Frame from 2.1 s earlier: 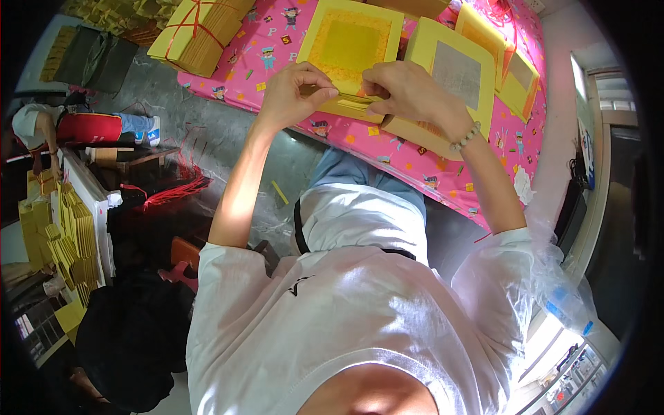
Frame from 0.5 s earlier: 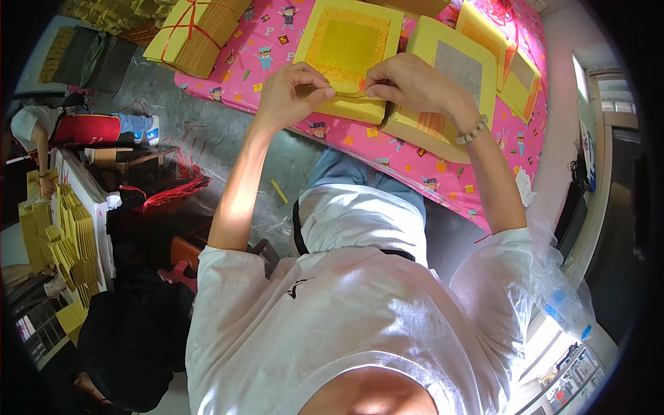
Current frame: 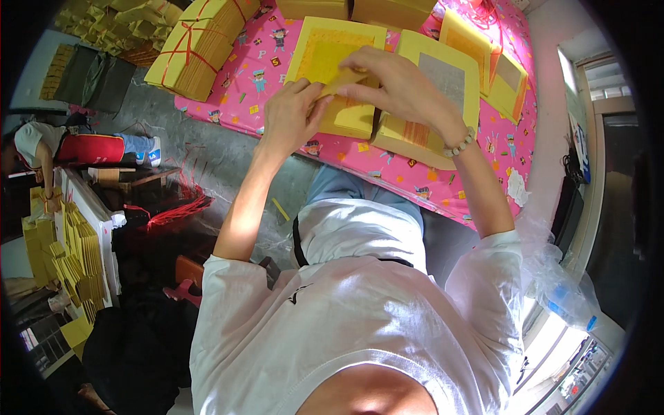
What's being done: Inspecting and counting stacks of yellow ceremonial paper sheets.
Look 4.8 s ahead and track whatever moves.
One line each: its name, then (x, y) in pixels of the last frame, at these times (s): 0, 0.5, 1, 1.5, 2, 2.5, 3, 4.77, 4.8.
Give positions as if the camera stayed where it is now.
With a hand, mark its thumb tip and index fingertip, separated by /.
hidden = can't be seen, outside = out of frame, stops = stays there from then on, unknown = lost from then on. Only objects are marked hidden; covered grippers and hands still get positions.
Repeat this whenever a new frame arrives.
sheaf of yellow gold-foil paper sheets: (334, 57) (338, 61) (384, 71) (417, 101) (411, 111) stops
left hand: (331, 103)/(324, 93) (325, 101)/(318, 93) (337, 76)/(326, 46) (437, 133)/(428, 119) (417, 120)/(413, 125) (419, 120)/(416, 124) (426, 122)/(420, 125) (420, 120)/(416, 118) (420, 119)/(415, 118)
right hand: (351, 92)/(354, 79) (343, 58)/(342, 57) (420, 89)/(417, 56) (404, 154)/(451, 97) (431, 140)/(444, 99) (440, 134)/(439, 101) (456, 133)/(442, 101) unknown

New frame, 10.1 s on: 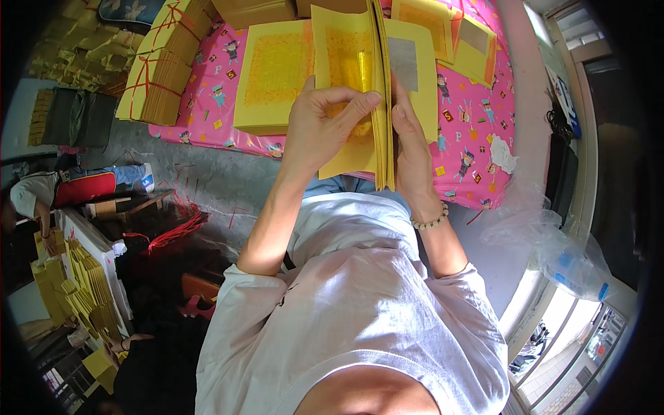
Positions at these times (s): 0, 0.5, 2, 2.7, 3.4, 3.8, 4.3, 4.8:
sheaf of yellow gold-foil paper sheets: (362, 91) (362, 92) (355, 89) (341, 91) (284, 82) (276, 75) (284, 58) (355, 19)
left hand: (377, 97)/(372, 107) (377, 100)/(369, 107) (372, 101)/(364, 104) (338, 95)/(338, 107) (275, 92)/(275, 94) (242, 71)/(253, 64) (237, 69)/(241, 55) (244, 67)/(246, 52)

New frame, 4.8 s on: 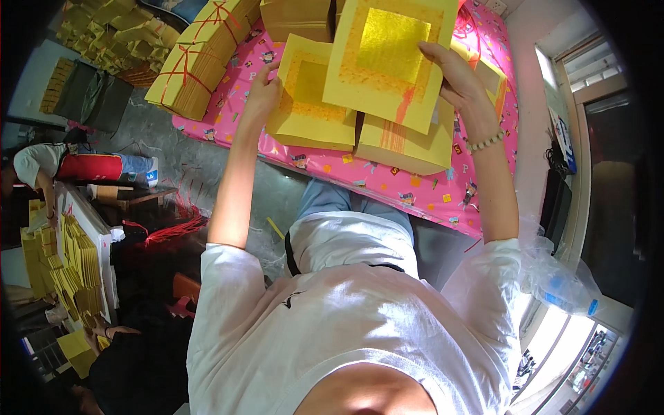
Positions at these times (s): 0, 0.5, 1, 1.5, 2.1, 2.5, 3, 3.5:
sheaf of yellow gold-foil paper sheets: (390, 52) (420, 57) (426, 68) (418, 71) (403, 111) (401, 110) (412, 122) (428, 115)
sheaf of yellow gold-foil paper sheets: (313, 88) (337, 79) stops
left hand: (278, 79)/(282, 64) (302, 57)/(294, 42) (387, 74)/(386, 57) (387, 75)/(386, 54) (372, 104)/(382, 95) (378, 136)/(388, 119) (385, 113)/(388, 90) (413, 108)/(413, 80)
right hand: (419, 41)/(408, 43) (454, 59)/(444, 57) (446, 91)/(442, 80) (439, 87)/(435, 78) (448, 136)/(458, 103) (445, 133)/(446, 110) (452, 135)/(458, 126) (438, 129)/(459, 96)

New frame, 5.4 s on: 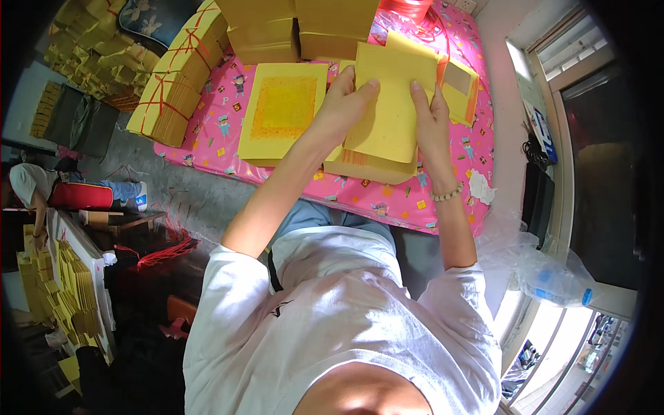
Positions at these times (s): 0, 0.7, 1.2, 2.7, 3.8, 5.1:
sheaf of yellow gold-foil paper sheets: (389, 102) (398, 108) (391, 108) (368, 119) (364, 114) (276, 157)
left hand: (381, 80)/(381, 69) (390, 82)/(390, 66) (384, 76)/(385, 63) (357, 86)/(360, 77) (354, 99)/(355, 86) (267, 158)/(259, 138)
right hand: (416, 83)/(409, 77) (430, 92)/(427, 77) (425, 78)/(416, 70) (398, 102)/(387, 115) (385, 119)/(376, 124) (312, 144)/(316, 153)

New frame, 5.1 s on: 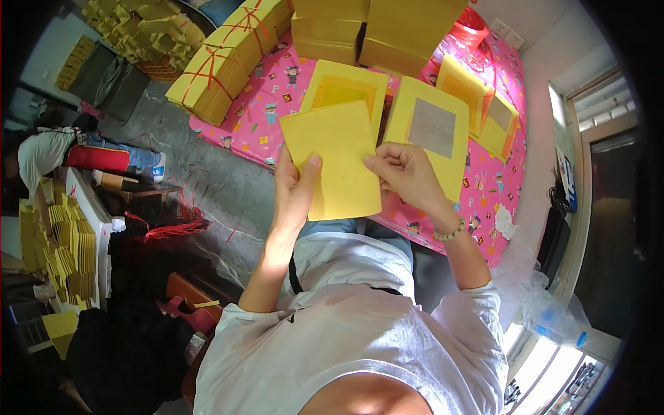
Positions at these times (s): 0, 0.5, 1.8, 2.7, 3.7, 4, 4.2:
sheaf of yellow gold-foil paper sheets: (332, 159) (289, 157) (257, 129) stops
sheaf of yellow gold-foil paper sheets: (343, 94) (343, 94) (343, 94) (338, 107) (358, 105) (387, 114) (399, 121)
left hand: (322, 158)/(316, 135) (267, 159)/(263, 144) (258, 135)/(245, 123) (316, 144)/(313, 140) (341, 149)/(343, 138) (362, 157)/(357, 129) (355, 118)/(345, 100)
right hand: (370, 153)/(370, 163) (347, 155)/(347, 155) (344, 158)/(346, 141) (365, 139)/(365, 131) (368, 103)/(358, 97) (408, 127)/(394, 110) (428, 142)/(416, 118)

